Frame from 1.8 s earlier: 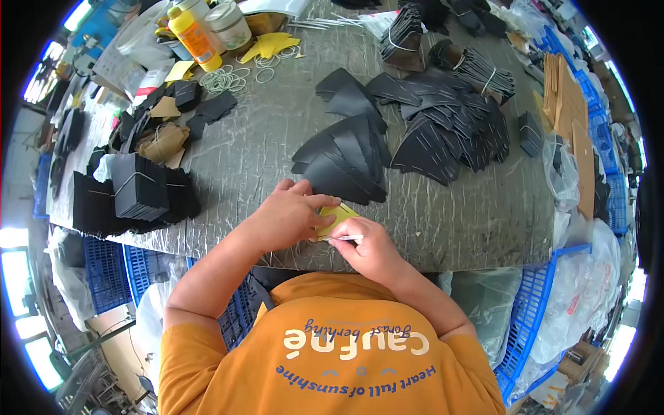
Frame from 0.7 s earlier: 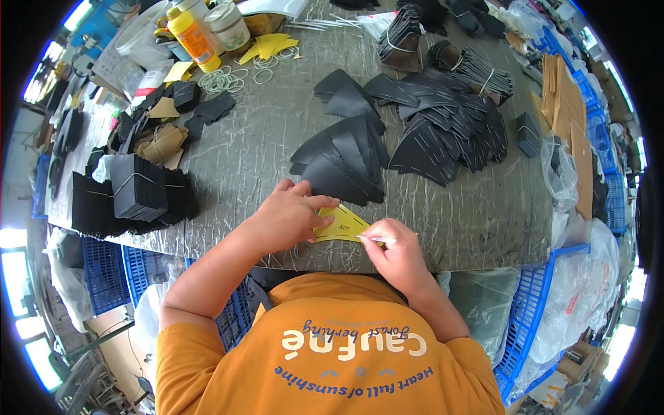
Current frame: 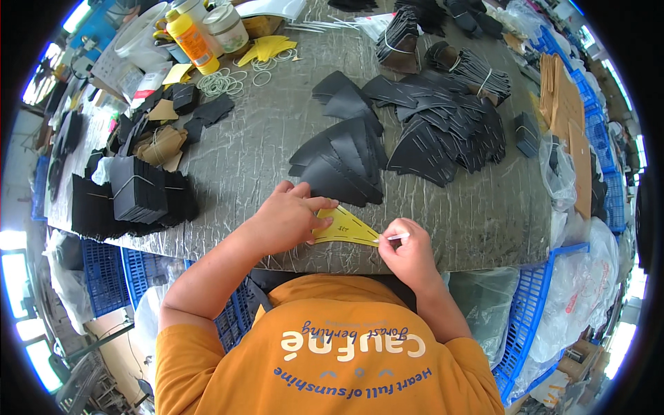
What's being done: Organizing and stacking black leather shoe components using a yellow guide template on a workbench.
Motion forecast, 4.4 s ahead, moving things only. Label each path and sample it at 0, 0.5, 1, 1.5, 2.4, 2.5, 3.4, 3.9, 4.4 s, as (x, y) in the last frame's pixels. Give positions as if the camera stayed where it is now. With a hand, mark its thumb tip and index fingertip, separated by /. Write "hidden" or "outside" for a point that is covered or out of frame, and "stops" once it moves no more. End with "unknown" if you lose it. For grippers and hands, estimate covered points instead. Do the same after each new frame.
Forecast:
yellow guide template: (340, 226) (339, 227) (340, 226) (339, 226) (337, 251) (333, 259) (299, 243) (281, 227) (328, 234)
thin silver marking pen: (395, 238) (360, 210) (366, 216) (371, 216) (386, 226) (364, 225) (344, 196) (345, 193) (367, 248)
black leather piece: hidden hidden hidden hidden (344, 222) (341, 223) (420, 157) stops
black leather piece: (334, 181) (334, 181) (334, 181) (334, 181) (334, 181) (334, 181) (329, 183) (328, 181) (357, 234)
left hand: (309, 242)/(325, 228) (307, 244)/(321, 231) (308, 243)/(322, 232) (307, 242)/(323, 230) (301, 273)/(314, 258) (298, 281)/(311, 266) (275, 247)/(280, 247) (264, 241)/(265, 241) (304, 251)/(309, 248)
right hand: (380, 239)/(390, 241) (342, 211)/(347, 211) (353, 218)/(360, 220) (356, 216)/(363, 217) (388, 236)/(386, 224) (369, 240)/(368, 224) (346, 208)/(353, 189) (346, 203)/(353, 191) (358, 261)/(363, 238)

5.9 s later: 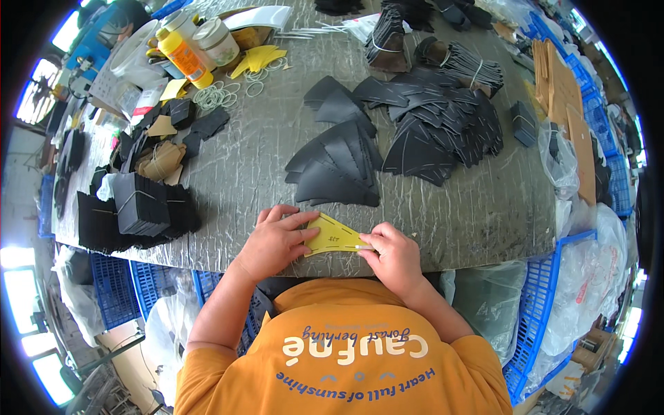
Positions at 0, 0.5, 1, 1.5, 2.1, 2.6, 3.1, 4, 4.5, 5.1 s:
yellow guide template: (332, 237) (323, 232) (326, 231) (331, 235) (333, 235) (335, 266) (329, 264) (335, 229) (263, 203) (264, 202)
thin silver marking pen: (364, 247) (343, 246) (346, 245) (357, 220) (383, 235) (344, 227) (421, 152) (372, 237) (354, 202) (346, 203)
black leather piece: hidden hidden hidden hidden hidden (328, 230) (410, 154) stops
left hand: (302, 254)/(315, 233) (301, 252)/(316, 235) (303, 252)/(318, 238) (301, 250)/(315, 237) (302, 251)/(315, 237) (301, 284)/(312, 274) (295, 271)/(304, 264) (309, 250)/(315, 243) (241, 225)/(241, 222) (251, 224)/(250, 221)
right hand: (360, 257)/(361, 241) (326, 251)/(332, 247) (334, 249)/(339, 247) (343, 222)/(346, 220) (374, 238)/(380, 238) (351, 240)/(350, 227) (412, 167)/(423, 152) (361, 260)/(371, 225) (354, 222)/(359, 199) (343, 217)/(352, 199)

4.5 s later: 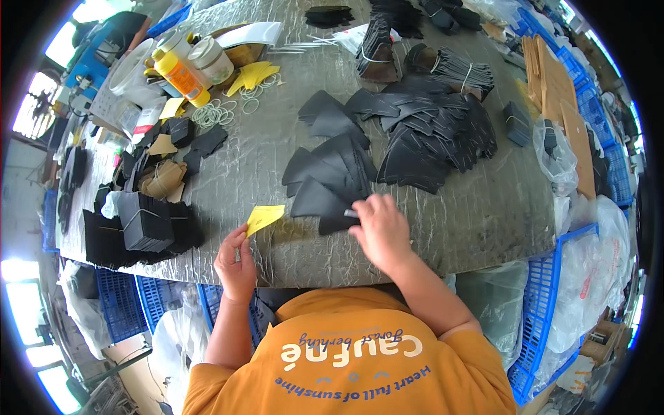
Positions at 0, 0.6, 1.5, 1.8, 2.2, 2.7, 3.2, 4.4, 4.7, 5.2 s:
yellow guide template: (264, 218) (264, 217) (334, 246) (334, 245) (337, 244) (333, 239) (334, 239) (340, 249) (333, 277) (323, 248)
thin silver marking pen: (352, 214) (344, 214) (363, 260) (365, 258) (369, 257) (354, 250) (354, 252) (379, 226) (354, 247) (377, 207)
black leather piece: hidden (323, 209) hidden hidden hidden hidden hidden (349, 235) (329, 248) (408, 168)
left hand: (243, 240)/(243, 237) (252, 239)/(251, 236) (315, 270)/(316, 259) (309, 270)/(317, 256) (307, 269)/(322, 251) (312, 266)/(325, 249) (313, 265)/(326, 249) (309, 272)/(318, 256) (305, 299)/(310, 288) (292, 270)/(295, 261)
right hand: (352, 233)/(357, 210) (341, 228)/(349, 211) (358, 267)/(360, 249) (359, 264)/(361, 247) (362, 264)/(364, 246) (342, 253)/(345, 251) (342, 257)/(347, 254) (381, 235)/(380, 225) (355, 256)/(354, 245) (375, 221)/(374, 200)

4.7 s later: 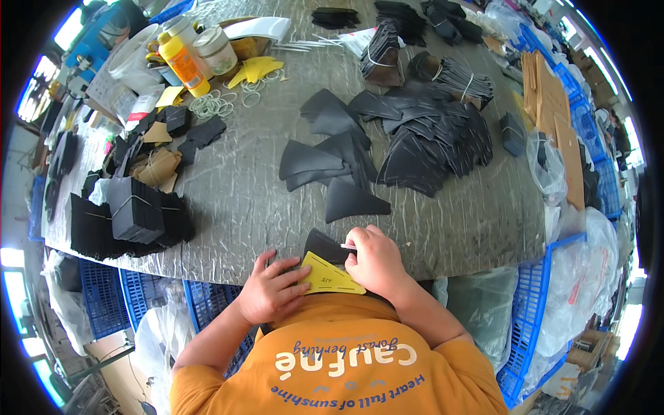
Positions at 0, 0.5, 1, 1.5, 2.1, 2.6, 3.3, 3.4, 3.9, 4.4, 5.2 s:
yellow guide template: (327, 277) (318, 247) (334, 239) (333, 239) (329, 239) (328, 236) (328, 240) (329, 241) (333, 251) (337, 279) (307, 244)
thin silver marking pen: (349, 247) (373, 208) (368, 252) (366, 251) (356, 247) (339, 252) (343, 220) (345, 223) (360, 220) (360, 229) (361, 243)
black leather piece: (325, 247) (408, 170) (408, 170) (408, 170) (408, 170) (408, 170) (408, 170) (408, 170) (408, 170) hidden hidden
black leather piece: (352, 201) (348, 201) hidden hidden hidden hidden hidden hidden (338, 230) (391, 179) (407, 171)
black leather piece: (307, 160) (307, 160) (307, 160) (307, 160) (307, 160) (307, 160) (307, 160) (307, 160) (307, 160) (307, 160) (333, 250)
left hand: (296, 299)/(303, 288) (285, 269)/(289, 260) (311, 265)/(316, 255) (307, 262)/(313, 251) (302, 257)/(316, 247) (304, 254)/(319, 248) (303, 255)/(315, 250) (305, 255)/(318, 249) (304, 278)/(315, 260) (306, 297)/(315, 285) (276, 264)/(285, 250)
right hand: (349, 256)/(349, 246) (371, 223)/(371, 202) (358, 260)/(360, 237) (359, 258)/(358, 240) (343, 246)/(348, 248) (329, 256)/(334, 255) (328, 224)/(332, 222) (333, 225)/(336, 224) (364, 234)/(361, 220) (413, 180)/(413, 173) (354, 264)/(357, 242)

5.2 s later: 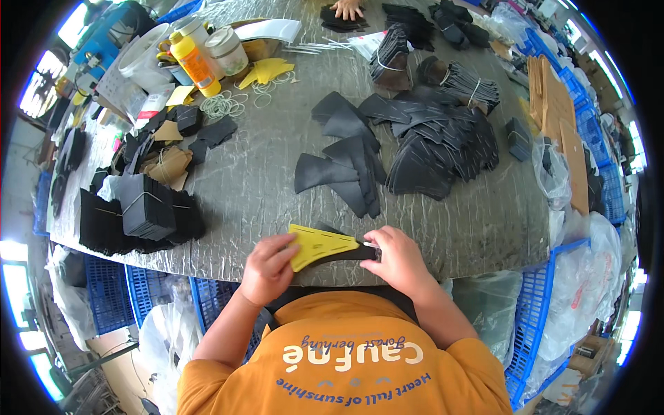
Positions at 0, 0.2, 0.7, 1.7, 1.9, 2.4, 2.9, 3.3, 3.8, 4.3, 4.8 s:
yellow guide template: (316, 245) (333, 248) (335, 249) (333, 246) (330, 245) (329, 240) (332, 245) (332, 246) (335, 274) (328, 269) (275, 229)
thin silver marking pen: (369, 245) (370, 257) (366, 262) (370, 254) (360, 253) (335, 260) (349, 233) (371, 240) (347, 238) (346, 222) (345, 206)
black leather piece: (342, 251) (327, 228) hidden hidden hidden hidden hidden hidden (329, 243) (412, 177) (420, 181)
black leather piece: (321, 172) (321, 172) (321, 172) (321, 172) (321, 172) (321, 172) (321, 172) (321, 172) (321, 172) (321, 172) (322, 208)
left hand: (285, 264)/(295, 250) (311, 280)/(314, 255) (313, 271)/(317, 250) (303, 268)/(316, 247) (302, 267)/(315, 248) (304, 267)/(318, 251) (304, 267)/(317, 250) (304, 267)/(315, 250) (302, 294)/(309, 282) (293, 283)/(301, 275) (258, 259)/(259, 251)
right hand: (362, 265)/(366, 244) (361, 270)/(366, 247) (360, 265)/(363, 249) (361, 257)/(365, 246) (345, 256)/(349, 251) (327, 263)/(331, 260) (344, 233)/(347, 233) (361, 239)/(365, 241) (354, 250)/(352, 237) (418, 183)/(423, 175) (347, 220)/(352, 205)

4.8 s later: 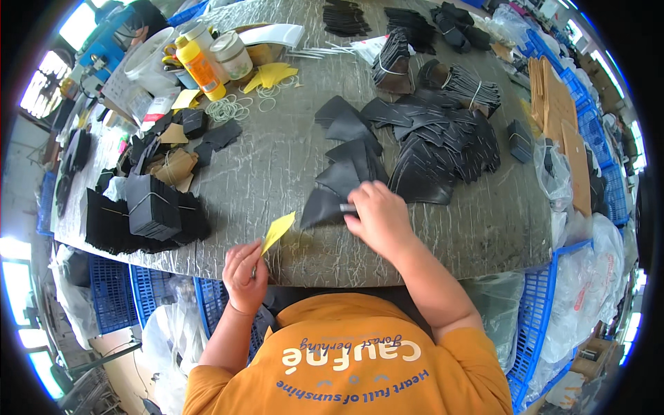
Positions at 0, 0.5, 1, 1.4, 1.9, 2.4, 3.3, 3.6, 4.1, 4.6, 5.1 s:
yellow guide template: (278, 230) (337, 242) (335, 242) (335, 241) (327, 237) (329, 235) (334, 240) (338, 241) (331, 284) (295, 257) (289, 246)
thin silver marking pen: (348, 207) (369, 258) (366, 261) (366, 260) (345, 242) (343, 250) (352, 228) (388, 245) (373, 229) (338, 250) (363, 195)
black leather piece: (324, 209) hidden hidden hidden hidden hidden hidden hidden (335, 246) (323, 269) (420, 185)
left hand: (261, 260)/(262, 252) (314, 265)/(319, 253) (313, 263)/(316, 251) (309, 261)/(319, 247) (309, 263)/(322, 244) (310, 264)/(324, 245) (308, 265)/(322, 245) (308, 264)/(320, 244) (297, 294)/(310, 282) (271, 274)/(279, 262) (266, 263)/(270, 252)
right hand: (349, 222)/(354, 207) (361, 263)/(364, 246) (359, 266)/(362, 250) (360, 265)/(363, 250) (333, 247)/(337, 246) (334, 253)/(340, 253) (345, 230)/(349, 229) (383, 247)/(382, 244) (374, 229)/(371, 222) (346, 258)/(343, 247) (355, 212)/(369, 192)

